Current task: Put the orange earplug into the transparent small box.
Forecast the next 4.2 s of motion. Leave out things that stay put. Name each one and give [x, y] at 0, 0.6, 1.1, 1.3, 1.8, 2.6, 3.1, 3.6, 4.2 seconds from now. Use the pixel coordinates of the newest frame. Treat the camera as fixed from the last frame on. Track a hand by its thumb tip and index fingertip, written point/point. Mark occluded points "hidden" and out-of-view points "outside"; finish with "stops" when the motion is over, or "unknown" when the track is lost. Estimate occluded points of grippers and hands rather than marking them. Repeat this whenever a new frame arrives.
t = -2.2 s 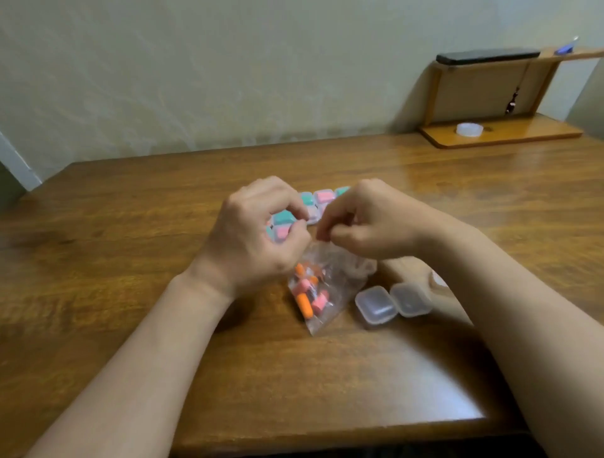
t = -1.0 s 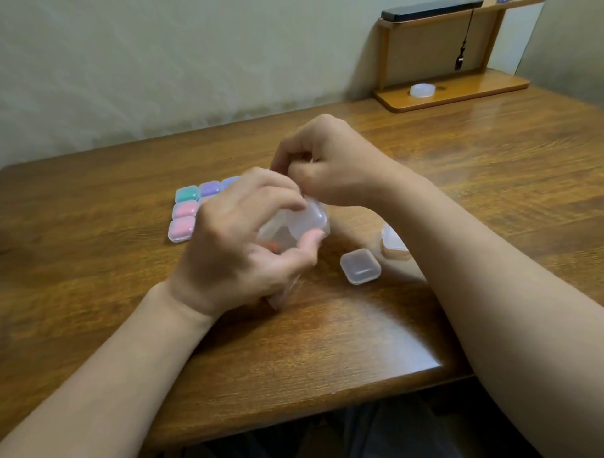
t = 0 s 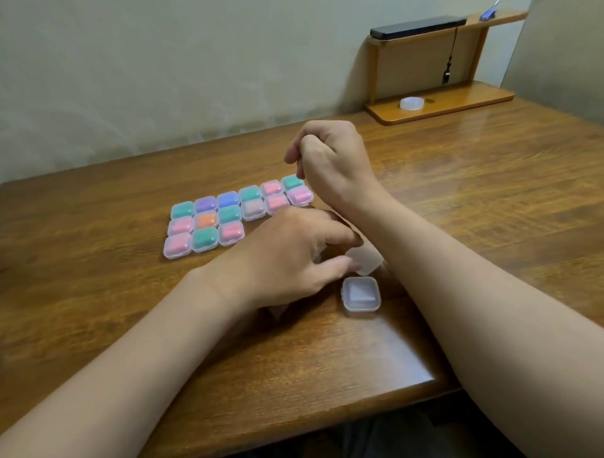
small transparent plastic box: [364, 259] [363, 252] [261, 182] [252, 178] [252, 177] [230, 179] [251, 217] stops
clear zip bag: [290, 256] [290, 256] [290, 256] [290, 256] [290, 256] [290, 256] [288, 248] [278, 243] [276, 252]
left hand: [354, 258]/[357, 245] [350, 256]/[357, 239] [256, 196]/[247, 179] [249, 194]/[238, 175] [251, 193]/[238, 172] [209, 164]/[208, 152] [246, 207]/[253, 190] stops
right hand: [309, 145]/[287, 160] [316, 134]/[296, 151] [276, 170]/[255, 168] [263, 198]/[242, 173] [265, 196]/[242, 166] [282, 187]/[254, 170] [321, 198]/[316, 190] [288, 205]/[302, 228] [285, 249]/[290, 243]

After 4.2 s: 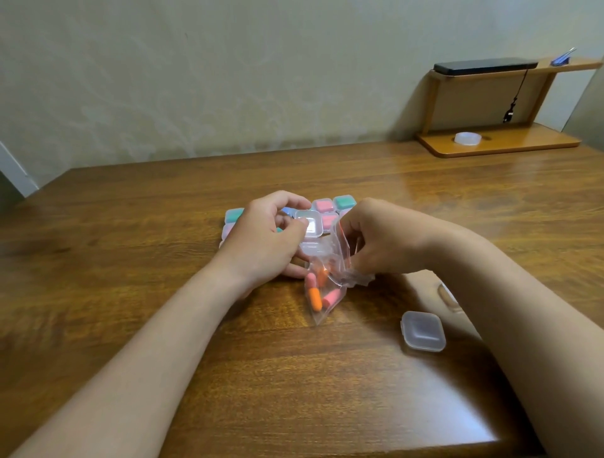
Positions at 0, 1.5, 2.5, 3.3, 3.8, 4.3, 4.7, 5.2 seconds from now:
small transparent plastic box: [310, 232] [309, 235] [311, 221] [306, 233] [303, 230] [301, 230] [301, 229] [299, 217]
clear zip bag: [333, 272] [348, 259] [336, 278] [341, 262] [333, 269] [327, 272] [323, 269] [320, 269]
orange foam earplug: hidden [380, 167] [315, 227] [312, 240] [309, 237] [307, 238] [306, 236] [307, 222]
pink foam earplug: [311, 280] [314, 281] [314, 281] [309, 282] [306, 283] [303, 282] [301, 282] [293, 280]
pink foam earplug: [331, 297] [332, 297] [332, 297] [329, 300] [323, 302] [322, 304] [319, 301] [308, 300]
left hand: [302, 221]/[312, 207] [303, 223]/[313, 212] [313, 224]/[312, 192] [309, 234]/[313, 205] [304, 231]/[308, 204] [303, 232]/[306, 204] [300, 231]/[303, 201] [300, 220]/[297, 193]
right hand: [339, 270]/[345, 265] [395, 159]/[385, 168] [321, 222]/[318, 221] [345, 222]/[368, 239] [331, 263]/[345, 264] [316, 277]/[336, 278] [318, 267]/[330, 275] [324, 270]/[329, 272]

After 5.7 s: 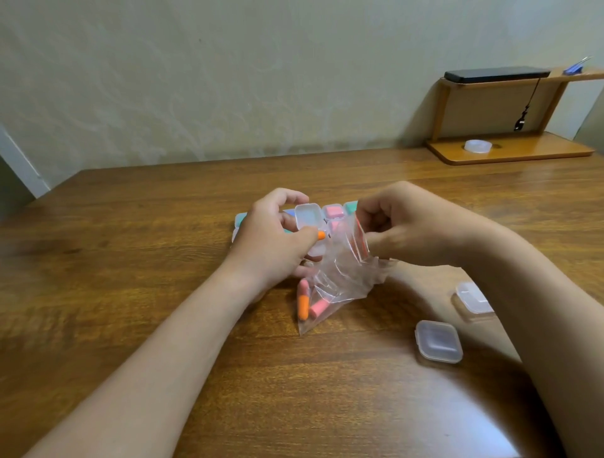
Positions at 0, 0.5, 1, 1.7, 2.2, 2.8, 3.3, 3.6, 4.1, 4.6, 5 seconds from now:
small transparent plastic box: [312, 228] [315, 225] [317, 219] [314, 213] [316, 205] [313, 195] [321, 201] [328, 202] [321, 209] [321, 237] [320, 248]
clear zip bag: [340, 274] [342, 269] [342, 280] [342, 280] [342, 280] [342, 280] [342, 280] [342, 280] [342, 280] [370, 295] [369, 297]
orange foam earplug: [320, 234] [324, 234] [322, 227] [320, 222] [318, 214] [313, 198] [322, 201] [329, 202] [323, 209] [322, 238] [321, 246]
orange foam earplug: hidden [346, 195] [327, 227] [322, 233] [320, 216] [317, 202] [324, 206] [331, 205] [324, 213] [323, 241] [321, 250]
pink foam earplug: [303, 288] [303, 282] [305, 282] [305, 282] [305, 282] [305, 282] [305, 282] [305, 282] [305, 282] [344, 297] [345, 299]
pink foam earplug: [319, 307] [315, 301] [319, 302] [319, 302] [319, 302] [319, 302] [319, 302] [319, 302] [319, 302] [350, 315] [349, 316]
left hand: [313, 231]/[313, 202] [316, 231]/[316, 201] [320, 226]/[315, 192] [317, 215]/[312, 185] [331, 222]/[321, 181] [317, 201]/[317, 181] [324, 200]/[324, 192] [325, 207]/[325, 190] [321, 211]/[317, 202] [315, 245]/[319, 237] [311, 257]/[318, 249]
right hand: [363, 244]/[364, 245] [354, 199]/[350, 193] [336, 227]/[326, 221] [333, 227]/[321, 225] [341, 215]/[329, 194] [345, 201]/[329, 186] [335, 210]/[327, 184] [335, 204]/[330, 191] [323, 225]/[331, 197] [365, 257]/[349, 262] [363, 258]/[347, 264]

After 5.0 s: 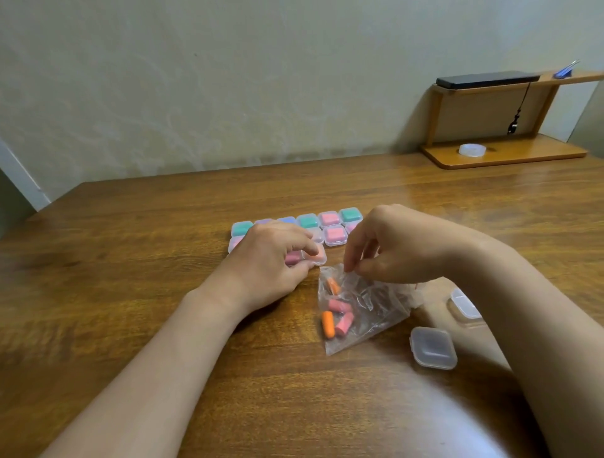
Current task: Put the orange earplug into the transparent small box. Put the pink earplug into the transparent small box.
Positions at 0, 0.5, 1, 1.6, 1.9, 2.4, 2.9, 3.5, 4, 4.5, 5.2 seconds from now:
small transparent plastic box: [465, 304] [465, 304] [465, 304] [462, 302] [466, 296] [384, 203] [334, 206] [340, 205] [316, 215] [329, 257] [327, 255]
clear zip bag: [364, 304] [363, 305] [365, 296] [365, 296] [365, 296] [365, 296] [365, 296] [365, 296] [365, 296] [368, 291] [347, 294]
left hand: [307, 265]/[313, 256] [308, 263]/[314, 254] [330, 240]/[337, 235] [487, 311]/[482, 290] [489, 309]/[482, 285] [388, 218]/[388, 196] [336, 215]/[339, 194] [328, 202]/[334, 193] [311, 203]/[313, 192] [324, 238]/[338, 232] [321, 231]/[337, 227]
right hand: [357, 265]/[341, 271] [356, 266]/[340, 271] [372, 209]/[355, 218] [455, 171]/[440, 186] [440, 176]/[426, 189] [414, 174]/[398, 180] [357, 215]/[343, 196] [360, 228]/[342, 201] [392, 204]/[378, 199] [399, 262]/[404, 258] [369, 276]/[380, 295]

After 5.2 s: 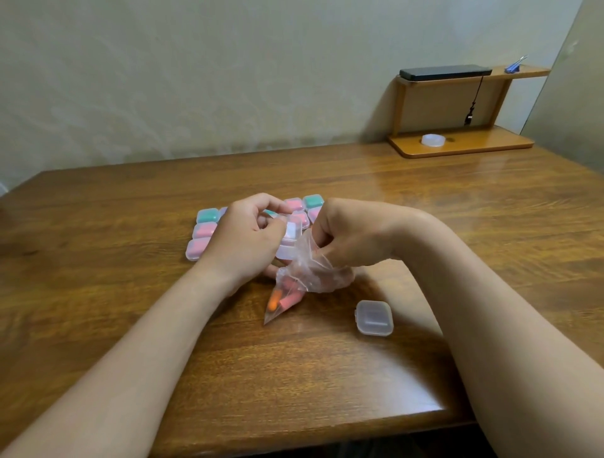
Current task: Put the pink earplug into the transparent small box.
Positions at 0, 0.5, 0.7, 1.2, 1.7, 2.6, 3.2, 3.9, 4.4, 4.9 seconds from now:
small transparent plastic box: [288, 239] [286, 238] [286, 238] [282, 237] [282, 225] [291, 225] [296, 231] [291, 207] [296, 210] [295, 223]
clear zip bag: [304, 274] [301, 275] [298, 276] [292, 275] [303, 271] [308, 269] [316, 261] [313, 264] stops
pink foam earplug: hidden hidden hidden hidden hidden hidden [327, 230] [304, 209] [299, 219] [301, 232]
pink foam earplug: [291, 299] [293, 304] [293, 303] [294, 300] [307, 292] [311, 292] stops
left hand: [279, 215]/[295, 211] [279, 214]/[294, 210] [279, 212]/[291, 210] [273, 211]/[283, 208] [269, 203]/[281, 199] [273, 207]/[287, 201] [278, 213]/[294, 207] [278, 201]/[289, 183] [288, 208]/[292, 180] [293, 228]/[301, 193]
right hand: [322, 257]/[331, 273] [304, 269]/[312, 274] [303, 273]/[319, 279] [301, 278]/[311, 277] [313, 261]/[317, 260] [314, 255]/[315, 257] [328, 222]/[325, 231] [306, 202]/[301, 201] [297, 219]/[294, 200] [341, 218]/[336, 209]

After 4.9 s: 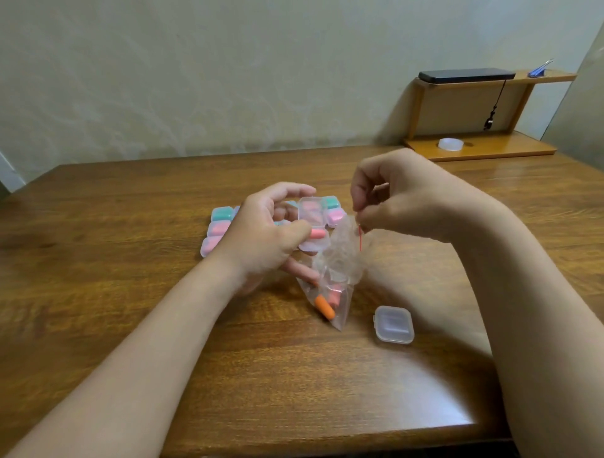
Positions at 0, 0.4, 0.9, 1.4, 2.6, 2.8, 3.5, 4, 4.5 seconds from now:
small transparent plastic box: [312, 224] [315, 233] [313, 235] [311, 234] [308, 223] [308, 224] [308, 210] [310, 204] [313, 198]
pink foam earplug: [318, 233] [321, 243] [319, 243] [317, 242] [314, 230] [313, 231] [311, 217] [311, 211] [309, 202]
pink foam earplug: [334, 296] [339, 299] [331, 299] [329, 300] [339, 246] [351, 224] [316, 217] [314, 218] [316, 204]
left hand: [310, 229]/[319, 194] [316, 240]/[323, 202] [317, 240]/[319, 201] [315, 238]/[317, 200] [309, 225]/[308, 193] [311, 226]/[308, 195] [313, 209]/[312, 195] [309, 202]/[316, 192] [321, 214]/[312, 184]
right hand: [360, 220]/[356, 211] [344, 239]/[357, 262] [345, 262]/[353, 273] [341, 275]/[339, 281] [348, 239]/[346, 239] [353, 222]/[340, 223] [319, 218]/[317, 201] [328, 210]/[317, 199] [332, 192]/[333, 187]

